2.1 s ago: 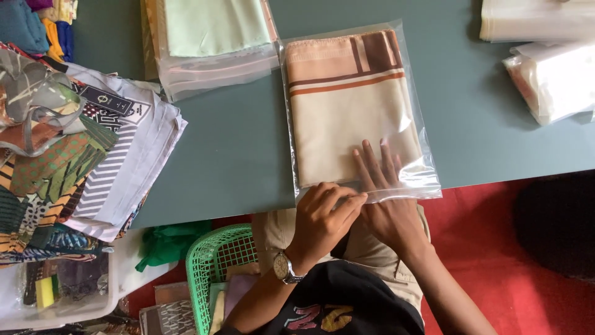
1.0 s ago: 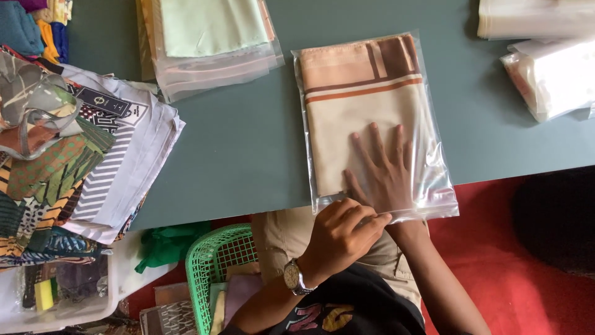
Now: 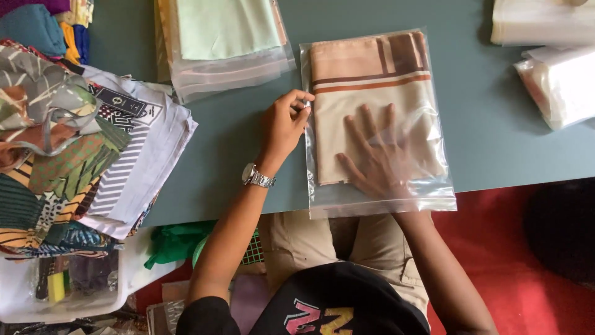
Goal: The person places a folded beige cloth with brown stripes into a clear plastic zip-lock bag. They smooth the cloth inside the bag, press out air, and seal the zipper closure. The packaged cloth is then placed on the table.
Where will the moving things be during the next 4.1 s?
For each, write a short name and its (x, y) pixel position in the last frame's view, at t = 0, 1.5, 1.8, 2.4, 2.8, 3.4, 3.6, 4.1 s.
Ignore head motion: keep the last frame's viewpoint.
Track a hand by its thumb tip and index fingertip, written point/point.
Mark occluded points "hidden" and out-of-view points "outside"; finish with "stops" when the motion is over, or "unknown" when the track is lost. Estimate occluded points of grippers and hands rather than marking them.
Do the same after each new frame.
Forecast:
folded beige cloth with brown stripes: (376, 107) (371, 108) (367, 113) (368, 108) (366, 113) (365, 114) (362, 119) (362, 118)
clear plastic zip-lock bag: (376, 124) (373, 122) (368, 127) (367, 123) (366, 127) (364, 125) (360, 127) (359, 127)
left hand: (306, 110)/(311, 101) (343, 132)/(333, 96) (335, 131)/(328, 94) (362, 189)/(358, 145) (368, 227)/(377, 208) (364, 207)/(366, 206) (362, 201)/(369, 202) (365, 202)/(366, 204)
right hand: (340, 155)/(348, 119) (361, 204)/(375, 145) (408, 249)/(404, 217) (395, 210)/(402, 178) (399, 209)/(397, 208) (388, 206)/(386, 211) (380, 205)/(380, 211) (379, 201)/(375, 209)

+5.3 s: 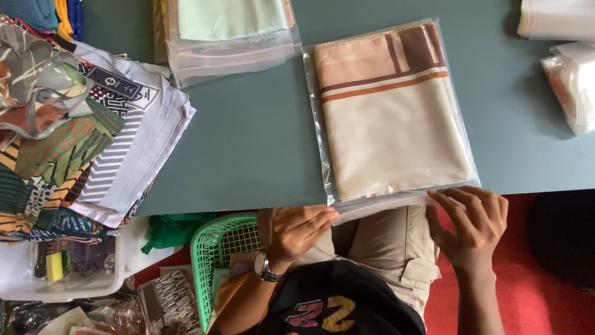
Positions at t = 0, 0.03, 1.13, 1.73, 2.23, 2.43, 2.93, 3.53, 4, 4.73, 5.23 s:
folded beige cloth with brown stripes: (392, 112) (393, 111) (394, 113) (392, 119) (391, 120) (390, 121) (387, 122) (383, 125) (378, 124) (370, 121) (364, 122)
clear plastic zip-lock bag: (391, 121) (392, 121) (395, 124) (392, 131) (391, 133) (389, 133) (387, 134) (381, 135) (376, 134) (367, 129) (361, 130)
left hand: (335, 220)/(334, 213) (336, 221)/(335, 213) (346, 225)/(345, 217) (347, 228)/(347, 223) (349, 229)/(346, 219) (351, 226)/(354, 221) (347, 222)/(345, 215) (345, 221)/(342, 212) (353, 217)/(351, 217) (344, 211)/(347, 210) (330, 205)/(330, 201)
right hand: (432, 195)/(431, 194) (424, 199)/(428, 195) (361, 220)/(362, 220) (367, 226)/(366, 225) (371, 222)/(371, 218) (366, 223)/(368, 217) (371, 220)/(368, 217) (381, 216)/(378, 217) (370, 220)/(369, 220) (380, 212)/(376, 217) (402, 218)/(404, 219)

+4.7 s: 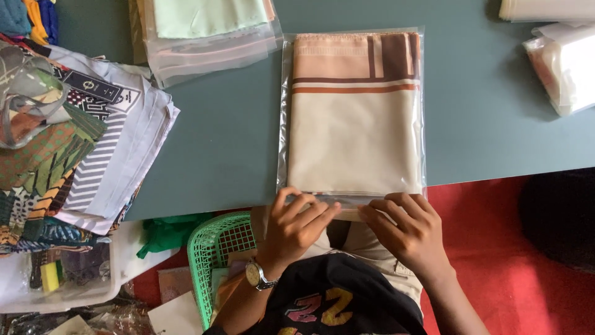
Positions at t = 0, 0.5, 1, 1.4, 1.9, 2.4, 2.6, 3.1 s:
folded beige cloth with brown stripes: (354, 114) (349, 116) (359, 117) (358, 118) (360, 125) (356, 122) (353, 123) (350, 124)
clear plastic zip-lock bag: (352, 123) (346, 124) (355, 125) (356, 126) (358, 131) (352, 133) (346, 134) (344, 135)
left hand: (334, 206)/(336, 205) (319, 201)/(319, 198) (290, 200)/(292, 197) (288, 198)/(292, 198) (290, 205)/(290, 205) (266, 196)/(266, 188) (243, 191)/(258, 180) (260, 173)/(259, 164)
right hand: (369, 206)/(365, 211) (391, 210)/(393, 211) (421, 209)/(419, 213) (426, 211)/(428, 220) (405, 224)/(405, 219) (456, 193)/(447, 168) (453, 76)/(446, 60) (329, 25)/(336, 26)

